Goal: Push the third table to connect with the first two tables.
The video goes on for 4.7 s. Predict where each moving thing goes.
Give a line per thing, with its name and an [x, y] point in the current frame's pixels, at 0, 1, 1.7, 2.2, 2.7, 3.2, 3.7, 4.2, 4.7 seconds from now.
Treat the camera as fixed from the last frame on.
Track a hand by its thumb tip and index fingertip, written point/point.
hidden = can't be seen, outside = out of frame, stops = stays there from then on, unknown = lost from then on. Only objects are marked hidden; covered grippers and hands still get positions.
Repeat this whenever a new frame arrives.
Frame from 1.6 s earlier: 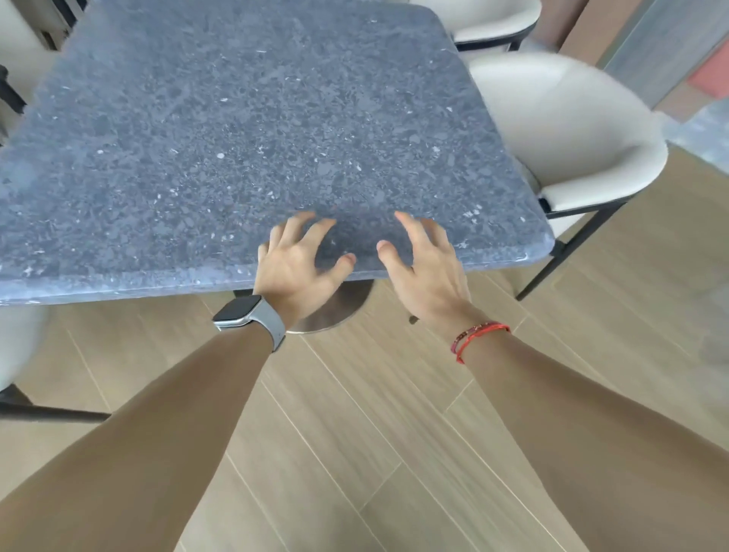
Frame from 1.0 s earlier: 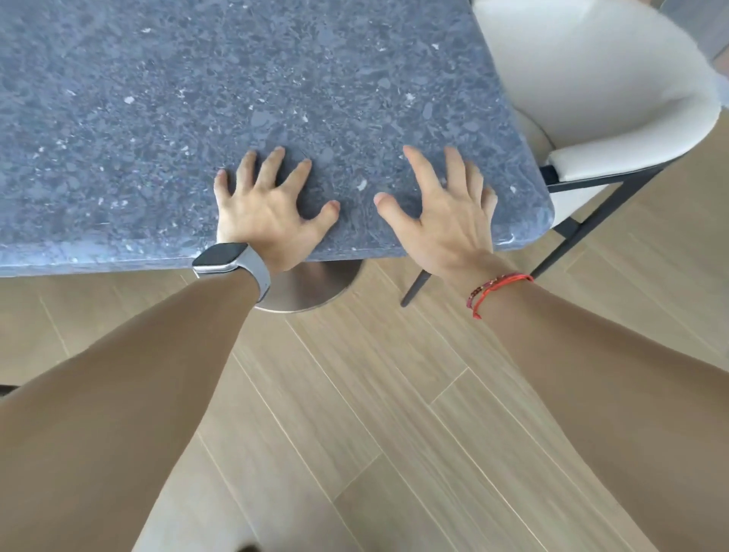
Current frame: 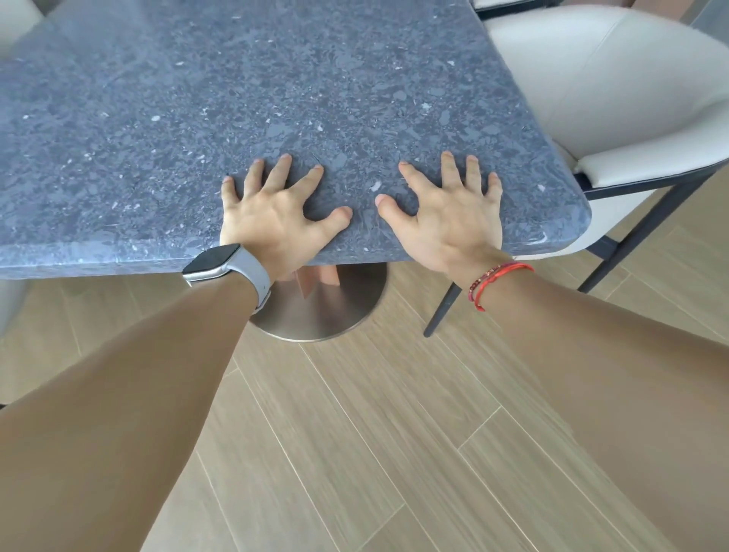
square blue-grey stone pedestal table: [279, 97] [269, 96] [277, 106] [280, 108] [280, 123] [278, 125] [279, 128] [279, 120] [274, 108]
left hand: [349, 206]/[319, 166] [346, 198]/[319, 164] [343, 196]/[318, 165] [330, 197]/[310, 177] [332, 208]/[305, 194] [330, 208]/[299, 216] [330, 208]/[299, 218] [329, 209]/[302, 196] [332, 210]/[300, 194]
right hand: [382, 197]/[404, 163] [379, 196]/[400, 166] [383, 193]/[401, 165] [381, 204]/[403, 163] [400, 196]/[409, 177] [410, 199]/[414, 187] [412, 201]/[409, 178] [414, 202]/[415, 179] [415, 201]/[419, 180]

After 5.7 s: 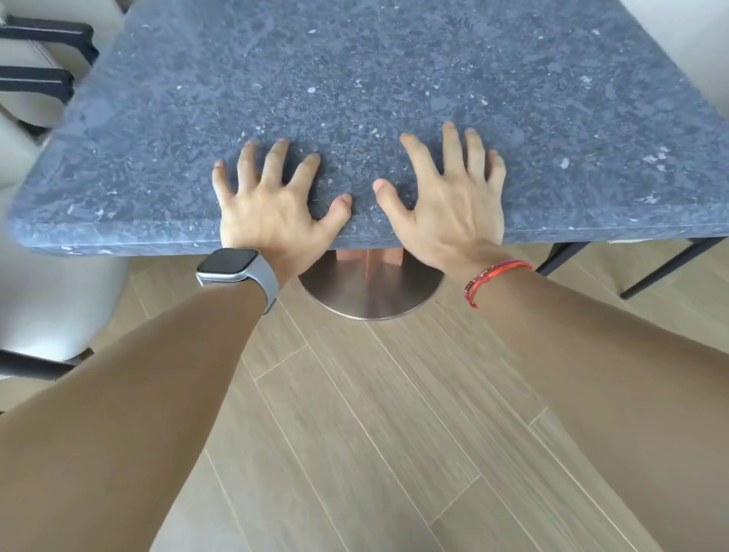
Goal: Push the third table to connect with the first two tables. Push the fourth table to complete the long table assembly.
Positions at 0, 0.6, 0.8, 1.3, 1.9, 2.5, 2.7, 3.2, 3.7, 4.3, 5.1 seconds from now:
square blue-grey stone pedestal table: [370, 85] [361, 84] [361, 83] [364, 85] [367, 89] [366, 84] [366, 87] [357, 83] [504, 23] stops
left hand: [344, 196]/[309, 157] [335, 192]/[309, 162] [329, 189]/[307, 172] [320, 190]/[300, 198] [318, 192]/[300, 193] [316, 194]/[297, 199] [317, 192]/[298, 200] [323, 197]/[306, 177] [332, 111]/[337, 109] unknown
right hand: [382, 181]/[411, 140] [399, 185]/[413, 155] [404, 183]/[408, 156] [407, 182]/[410, 158] [404, 182]/[409, 160] [408, 182]/[413, 175] [406, 183]/[410, 171] [406, 185]/[413, 160] [453, 126]/[455, 123] unknown

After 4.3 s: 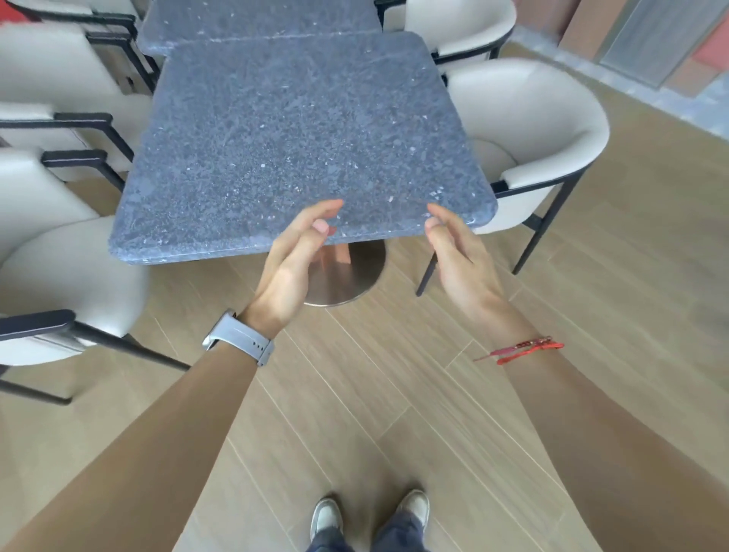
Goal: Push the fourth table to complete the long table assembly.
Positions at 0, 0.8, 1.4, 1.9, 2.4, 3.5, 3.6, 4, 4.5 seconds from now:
left hand: [325, 217]/[348, 203] [631, 96]/[636, 90] [681, 32]/[686, 37] outside/[722, 3] outside outside outside outside [534, 13]/[510, 30]
right hand: [423, 216]/[421, 203] [724, 128]/[701, 117] outside outside outside outside outside outside outside

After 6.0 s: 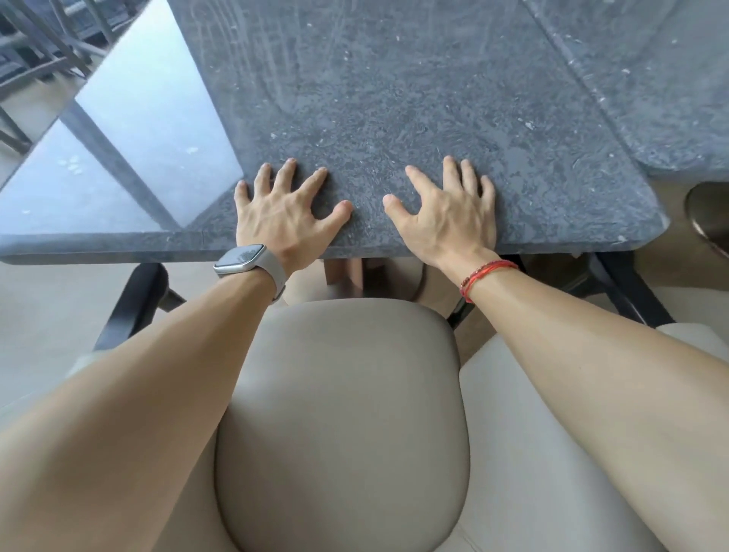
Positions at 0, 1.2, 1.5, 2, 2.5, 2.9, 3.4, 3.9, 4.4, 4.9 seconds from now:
square blue-grey stone pedestal table: [336, 97] [325, 103] [326, 105] [316, 102] [308, 101] [304, 99] [307, 95] [320, 92] [332, 84] [328, 96]
left hand: [347, 202]/[322, 174] [348, 195]/[328, 183] [348, 196]/[327, 189] [350, 195]/[328, 184] [353, 194]/[330, 179] [353, 190]/[330, 170] [355, 186]/[331, 171] [355, 190]/[331, 169] [332, 209]/[309, 187] [299, 208]/[274, 185]
right hand: [390, 196]/[412, 169] [390, 189]/[411, 166] [391, 190]/[411, 168] [390, 189]/[410, 166] [390, 190]/[410, 167] [389, 185]/[409, 162] [390, 180]/[411, 158] [396, 181]/[411, 160] [393, 194]/[418, 159] [403, 194]/[422, 168]

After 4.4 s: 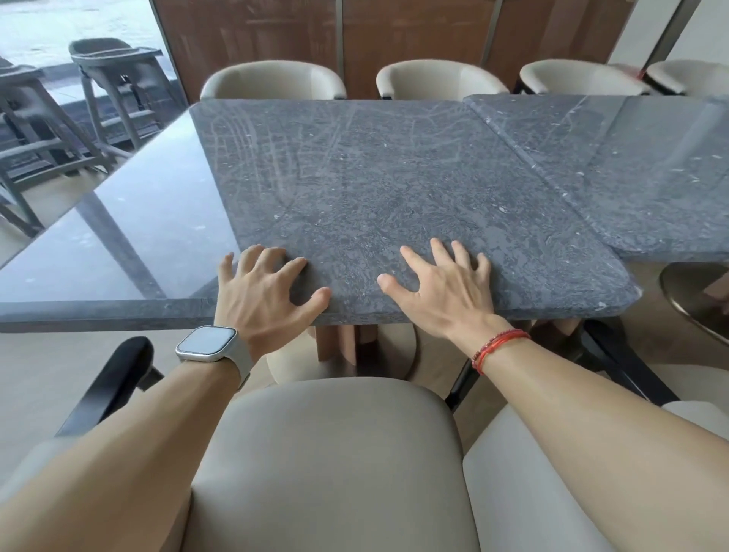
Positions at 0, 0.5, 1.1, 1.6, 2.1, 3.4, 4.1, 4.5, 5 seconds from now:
square blue-grey stone pedestal table: [328, 184] [324, 192] [317, 195] [315, 196] [314, 194] [316, 189] [321, 187] [322, 182] [328, 179]
left hand: [325, 289]/[303, 269] [293, 288]/[270, 267] [286, 281]/[270, 263] [287, 283]/[270, 261] [283, 279]/[267, 260] [287, 256]/[271, 256] [291, 251]/[275, 248] [290, 240]/[275, 244] [290, 229]/[276, 239]
right hand: [383, 276]/[405, 246] [393, 276]/[409, 253] [401, 274]/[413, 259] [410, 277]/[412, 256] [410, 274]/[412, 259] [407, 255]/[407, 245] [406, 251]/[407, 252] [403, 242]/[403, 241] [401, 230]/[401, 225]

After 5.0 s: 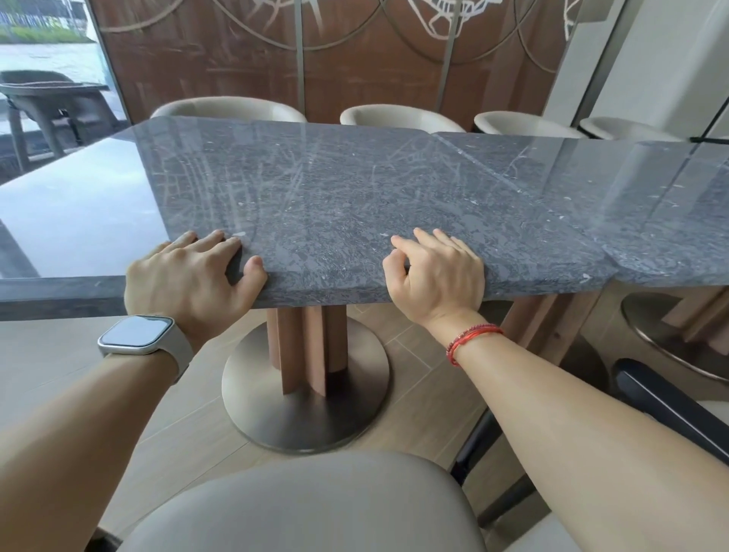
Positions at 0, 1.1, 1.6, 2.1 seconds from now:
square blue-grey stone pedestal table: [298, 196] [307, 182] [303, 172] [303, 172]
left hand: [249, 251]/[229, 266] [255, 260]/[234, 243] [259, 258]/[239, 237] [264, 253]/[245, 238]
right hand: [399, 252]/[393, 248] [381, 254]/[389, 233] [383, 254]/[390, 239] [383, 248]/[390, 233]

